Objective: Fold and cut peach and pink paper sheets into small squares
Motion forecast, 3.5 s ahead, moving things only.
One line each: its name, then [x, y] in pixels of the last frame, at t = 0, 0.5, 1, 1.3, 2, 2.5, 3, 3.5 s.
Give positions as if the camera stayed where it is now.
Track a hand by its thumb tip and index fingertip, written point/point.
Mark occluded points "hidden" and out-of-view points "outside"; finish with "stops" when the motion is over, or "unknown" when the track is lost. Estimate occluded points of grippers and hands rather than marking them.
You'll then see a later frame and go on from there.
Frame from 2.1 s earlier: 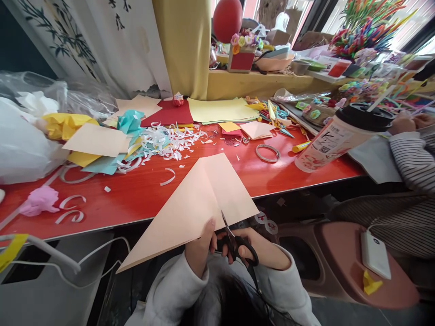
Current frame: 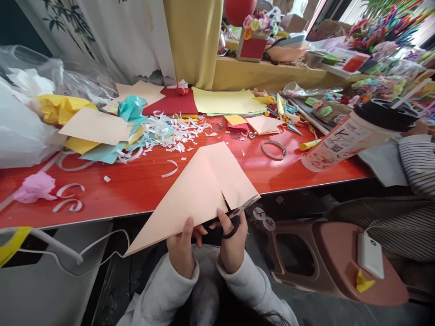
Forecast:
peach paper sheet: [195, 195] [191, 196] [186, 197] [182, 197] [181, 204] [179, 223] [185, 227] [180, 234]
black-handled scissors: [235, 217] [234, 218] [233, 217] [239, 239] [248, 244] [226, 240] [228, 226] [224, 229]
left hand: [192, 215]/[198, 225] [196, 216]/[199, 222] [204, 214]/[204, 225] [203, 212]/[204, 222] [199, 217]/[197, 224] [204, 233]/[208, 266] [210, 236]/[207, 272] [211, 241]/[207, 269]
right hand: [218, 208]/[226, 204] [217, 209]/[226, 201] [215, 210]/[225, 200] [228, 260]/[221, 225] [273, 274]/[216, 240] [222, 253]/[197, 244] [213, 225]/[202, 220] [209, 232]/[205, 229]

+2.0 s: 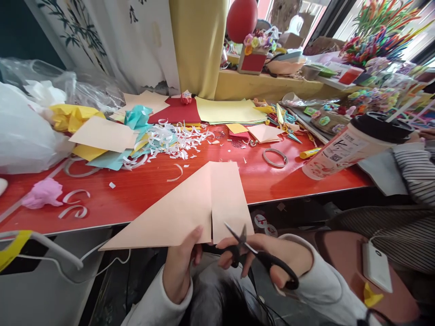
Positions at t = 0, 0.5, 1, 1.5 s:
peach paper sheet: [185, 212] [182, 231] [188, 235] [183, 243]
black-handled scissors: [253, 254] [230, 249] [231, 235] [228, 237]
left hand: [202, 225]/[201, 232] [207, 241]/[212, 277] [213, 245]/[211, 282] [214, 250]/[210, 279]
right hand: [279, 286]/[220, 249] [227, 263]/[200, 253] [217, 234]/[206, 228] [213, 241]/[208, 237]

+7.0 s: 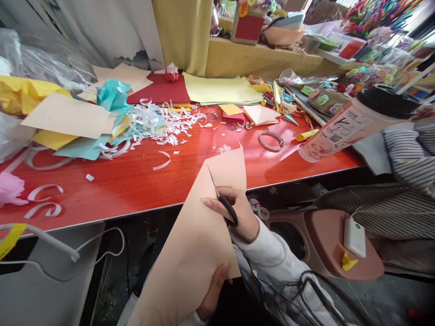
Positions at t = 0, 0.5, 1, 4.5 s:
black-handled scissors: [223, 201] [221, 198] [222, 190] [290, 176]
right hand: [202, 203]/[221, 211] [201, 200]/[223, 209] [201, 191]/[220, 201] [269, 171]/[270, 164]

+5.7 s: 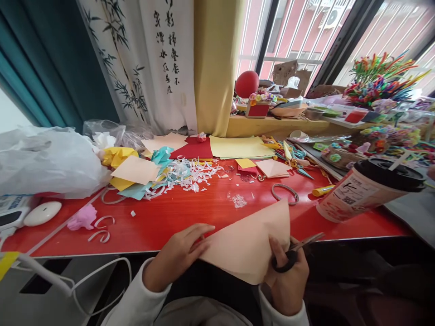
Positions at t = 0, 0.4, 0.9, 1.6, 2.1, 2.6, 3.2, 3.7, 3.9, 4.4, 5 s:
peach paper sheet: [250, 243] [227, 245] [190, 214] [199, 229] [217, 239] [217, 226] [214, 221] stops
black-handled scissors: [291, 254] [275, 244] [270, 217] [268, 208] stops
left hand: [211, 253]/[217, 231] [193, 238]/[202, 232] [170, 222]/[173, 218] [176, 250]/[181, 236] [166, 249]/[162, 219] [174, 244]/[180, 243] [185, 228]/[178, 239] [187, 221]/[182, 211] [186, 222]/[185, 212] stops
right hand: [269, 237]/[277, 234] [260, 231]/[263, 232] [263, 219]/[271, 207] [226, 267]/[214, 236] [254, 259]/[249, 266] [255, 251]/[250, 247] [230, 231]/[234, 211] [222, 239]/[217, 224] [224, 236]/[217, 222] [224, 237]/[218, 222] [220, 241]/[218, 222]

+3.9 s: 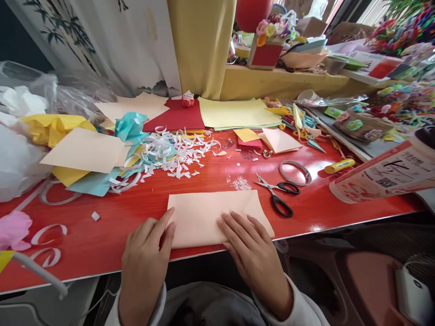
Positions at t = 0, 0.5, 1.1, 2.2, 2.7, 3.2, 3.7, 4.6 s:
peach paper sheet: [214, 217] [212, 217] [211, 217] [212, 215] [211, 215] [210, 221] [209, 224] [228, 247]
left hand: [173, 226]/[172, 209] [173, 225]/[175, 211] [170, 225]/[173, 210] [225, 257]/[228, 237] [197, 268]/[204, 244] [141, 277]/[168, 251] [185, 263]/[189, 237] [207, 238]/[213, 225]
right hand: [227, 240]/[217, 221] [227, 241]/[217, 220] [223, 248]/[218, 219] [228, 233]/[218, 222] [242, 233]/[220, 219] [265, 240]/[240, 229] [266, 253]/[251, 238] [247, 230]/[233, 226]

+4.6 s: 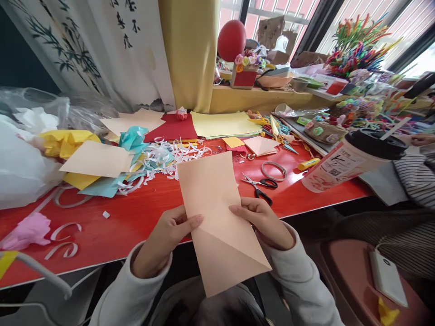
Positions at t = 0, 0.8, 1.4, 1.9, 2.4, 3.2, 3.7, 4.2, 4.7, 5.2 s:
peach paper sheet: [219, 222] [224, 215] [231, 215] [221, 221] [220, 226] [227, 260] [224, 270] [243, 267] [227, 239] [209, 212]
left hand: [203, 216]/[208, 209] [192, 222]/[214, 205] [214, 237]/[218, 205] [206, 208]/[207, 204] [203, 208]/[204, 206] [221, 241]/[217, 255] [219, 245]/[221, 258] [219, 260]/[214, 281] [204, 237]/[212, 232] [202, 217]/[203, 208]
right hand: [231, 207]/[222, 208] [242, 195]/[233, 189] [247, 194]/[238, 189] [237, 197]/[228, 194] [234, 202]/[229, 210] [217, 222]/[216, 227] [224, 251]/[222, 249] [253, 232]/[246, 238] [240, 217]/[235, 223] [230, 208]/[231, 218]

